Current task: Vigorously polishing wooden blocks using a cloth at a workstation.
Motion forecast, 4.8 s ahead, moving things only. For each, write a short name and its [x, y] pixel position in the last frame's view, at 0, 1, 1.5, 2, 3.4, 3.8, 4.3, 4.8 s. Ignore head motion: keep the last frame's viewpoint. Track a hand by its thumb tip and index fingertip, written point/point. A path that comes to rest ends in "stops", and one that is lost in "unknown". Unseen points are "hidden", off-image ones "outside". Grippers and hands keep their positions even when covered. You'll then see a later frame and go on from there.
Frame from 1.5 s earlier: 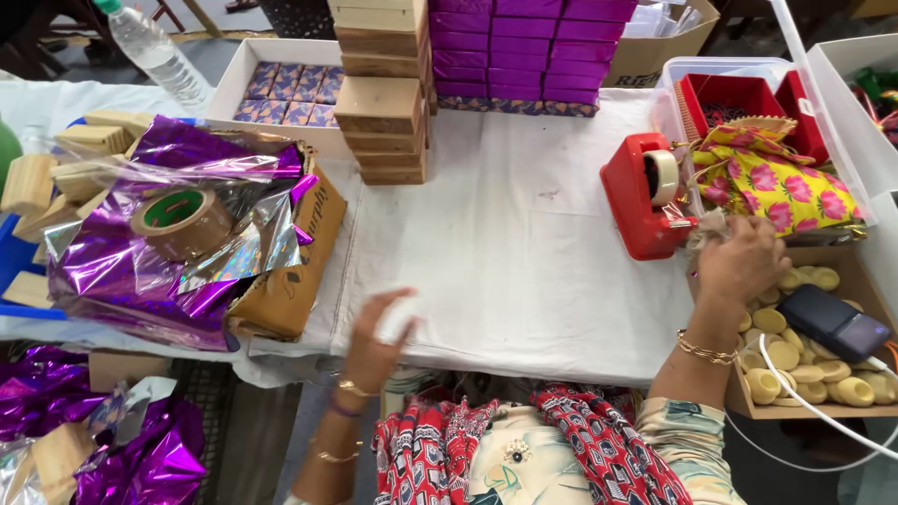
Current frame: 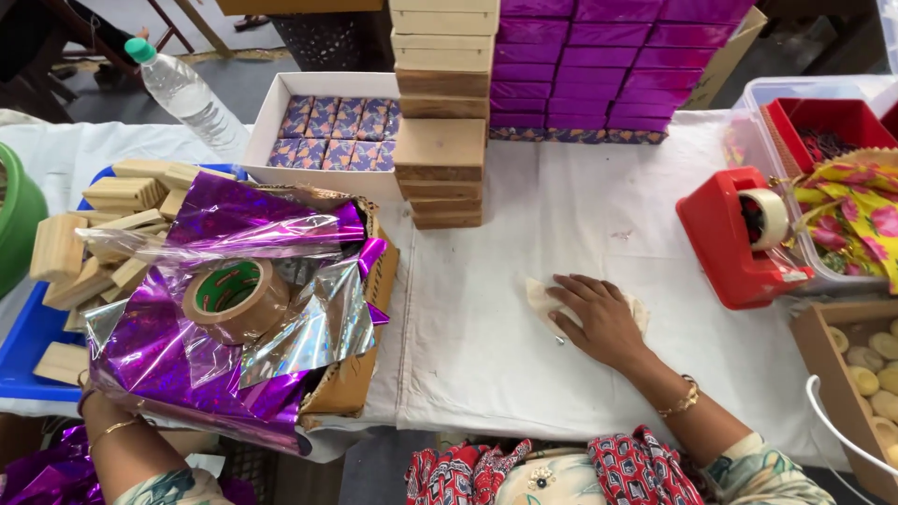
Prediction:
cream polishing cloth: [564, 303] [562, 303] [563, 301] [573, 306] [632, 333] stops
pale wooden block with swivel lid: hidden hidden hidden [2, 482] [580, 294] [608, 242] [594, 242] [614, 221]
right hand: [554, 316]/[552, 290] [558, 318]/[554, 292] [560, 316]/[558, 290] [566, 318]/[561, 294] [598, 311]/[597, 257] [608, 270]/[632, 213] [610, 300]/[586, 285] [621, 259]/[643, 224]

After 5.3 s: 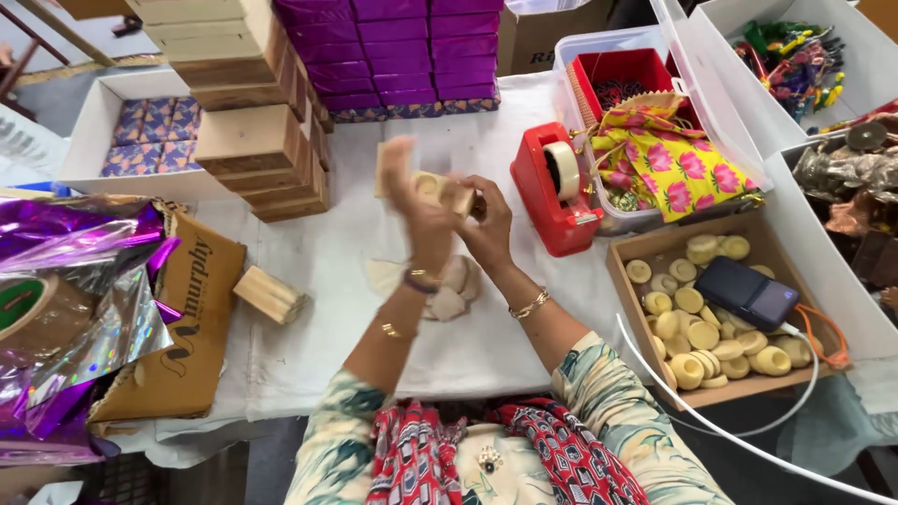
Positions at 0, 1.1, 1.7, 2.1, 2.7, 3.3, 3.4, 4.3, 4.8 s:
cream polishing cloth: [438, 288] [458, 179] [463, 218] [470, 191] [455, 205] [463, 207] [471, 208] [458, 219] [433, 239]
pale wooden block with swivel lid: [438, 192] [442, 219] [449, 229] [462, 229] [451, 238] [451, 238] [451, 238] [446, 230] [466, 224]
pale wooden block: [268, 295] [268, 295] [268, 295] [268, 295] [255, 290] [276, 265] [266, 264] [263, 290] [263, 290]
left hand: [461, 175]/[412, 144] [420, 207]/[410, 194] [439, 250]/[425, 195] [460, 266]/[438, 203] [345, 255]/[274, 244] [294, 284]/[260, 254] [295, 290]/[257, 257] [456, 255]/[433, 227] [449, 251]/[437, 227]
right hand: [442, 215]/[463, 184] [489, 206]/[484, 181] [466, 244]/[459, 218] [485, 202]/[480, 191] [472, 206]/[475, 199] [476, 207]/[479, 201] [483, 201]/[488, 202] [462, 233]/[448, 216] [442, 250]/[432, 227]

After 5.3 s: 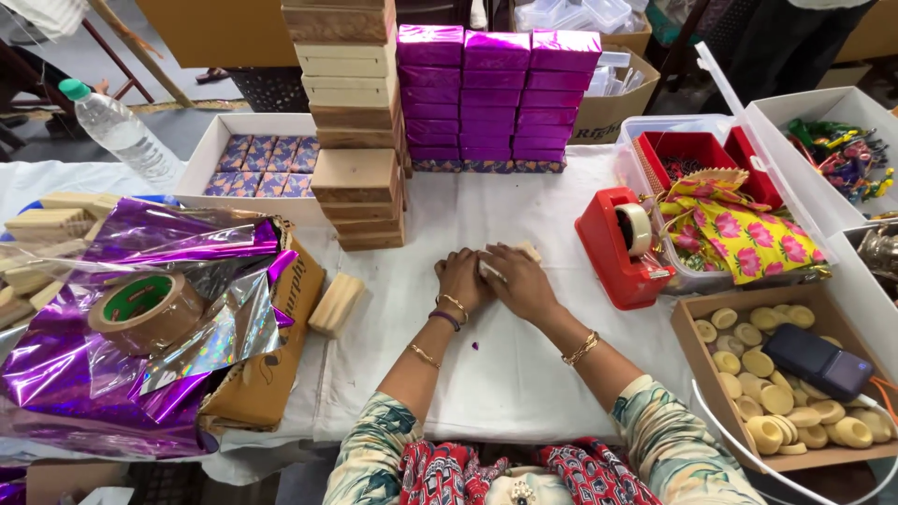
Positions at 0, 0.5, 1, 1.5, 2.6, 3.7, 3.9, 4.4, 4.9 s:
cream polishing cloth: [491, 267] [486, 268] [521, 254] [521, 252] [488, 264] [517, 259] [522, 255] [492, 271] [494, 274]
right hand: [494, 270]/[487, 248] [490, 267]/[485, 245] [506, 258]/[502, 235] [507, 258]/[509, 237] [491, 269]/[489, 241] [511, 260]/[511, 239] [515, 259]/[516, 243] [492, 271]/[490, 250] [497, 276]/[490, 253]

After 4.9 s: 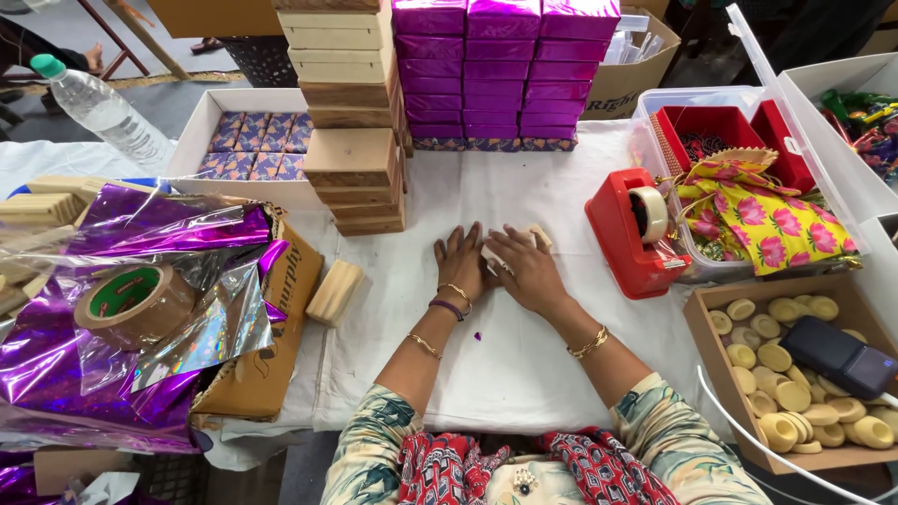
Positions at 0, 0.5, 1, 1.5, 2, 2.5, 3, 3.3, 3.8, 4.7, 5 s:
cream polishing cloth: [497, 258] [494, 255] [506, 241] [523, 238] [543, 221] [518, 234] [524, 230] [507, 243] [526, 231] [527, 232] [486, 260]
pale wooden block with swivel lid: [522, 245] [515, 248] [507, 250] [509, 251] [507, 236] [503, 255] [507, 257] [503, 260] [508, 257] [507, 256] [511, 250]
left hand: [509, 279]/[489, 232] [503, 277]/[491, 229] [506, 274]/[489, 231] [513, 279]/[492, 233] [517, 261]/[493, 217] [513, 271]/[501, 257] [515, 281]/[505, 243] [511, 282]/[502, 244] [514, 282]/[506, 245] [522, 283]/[503, 240] [509, 279]/[499, 240]
right hand: [499, 260]/[493, 236] [499, 259]/[492, 235] [504, 247]/[501, 223] [515, 237]/[515, 220] [536, 219]/[538, 203] [507, 244]/[504, 225] [511, 235]/[511, 220] [498, 249]/[495, 235] [509, 237]/[509, 223] [511, 237]/[511, 221] [487, 258]/[483, 242]

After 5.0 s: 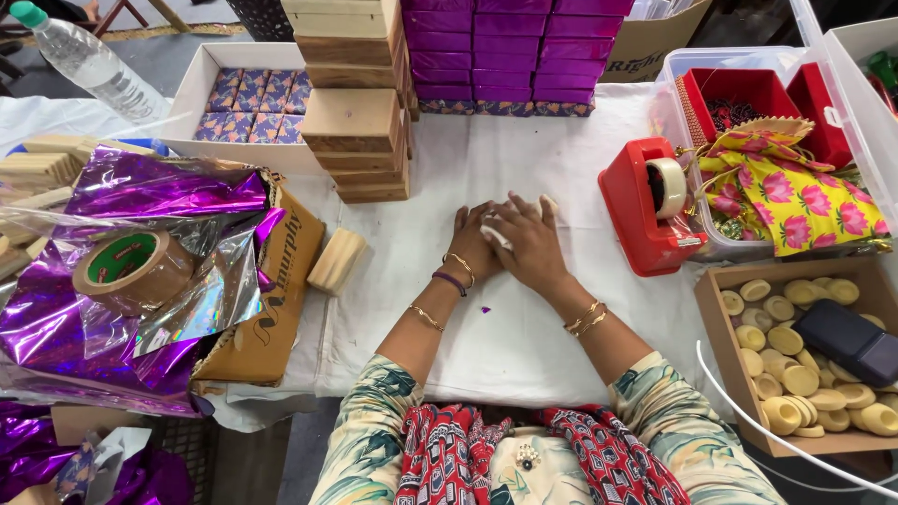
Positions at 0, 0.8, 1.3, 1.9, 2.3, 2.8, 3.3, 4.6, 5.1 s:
cream polishing cloth: [495, 234] [526, 211] [511, 221] [499, 230] [497, 234] [501, 226] [533, 210] [537, 206] [557, 190]
left hand: [519, 254]/[509, 214] [522, 257]/[516, 218] [519, 259]/[510, 224] [513, 253]/[505, 224] [516, 250]/[509, 217] [517, 255]/[512, 222] [523, 257]/[510, 216] [518, 239]/[510, 214] [521, 226]/[508, 209]
right hand: [496, 232]/[493, 215] [519, 209]/[519, 199] [507, 219]/[508, 203] [494, 230]/[490, 217] [496, 230]/[493, 215] [499, 229]/[496, 214] [514, 213]/[513, 201] [524, 201]/[521, 190] [552, 193]/[546, 168]

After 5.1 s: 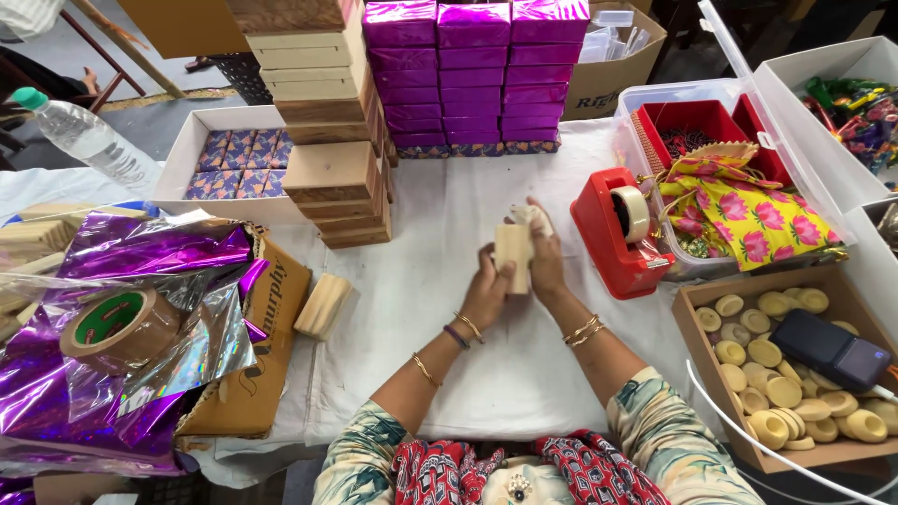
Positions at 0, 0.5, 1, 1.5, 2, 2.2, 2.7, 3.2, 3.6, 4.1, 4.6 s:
cream polishing cloth: [532, 219] [528, 218] [513, 233] [492, 257] [485, 259] [535, 224] [523, 243] [500, 253] [490, 253] [523, 222] [514, 255]
pale wooden block with swivel lid: [512, 258] [505, 256] [488, 245] [467, 232] [461, 230] [507, 256] [498, 245] [475, 235] [463, 230] [497, 245] [501, 273]
left hand: [502, 255]/[489, 239] [498, 252]/[480, 223] [482, 244]/[463, 217] [462, 232]/[443, 209] [460, 230]/[446, 207] [497, 251]/[486, 224] [487, 241]/[476, 218] [465, 230]/[457, 214] [462, 230]/[451, 213] [494, 244]/[486, 222] [494, 244]/[513, 267]
right hand: [527, 222]/[521, 199] [524, 222]/[513, 208] [505, 232]/[498, 217] [487, 247]/[478, 227] [484, 250]/[482, 228] [531, 223]/[520, 206] [522, 229]/[503, 213] [499, 244]/[487, 233] [494, 242]/[479, 232] [527, 222]/[520, 198] [502, 252]/[506, 244]

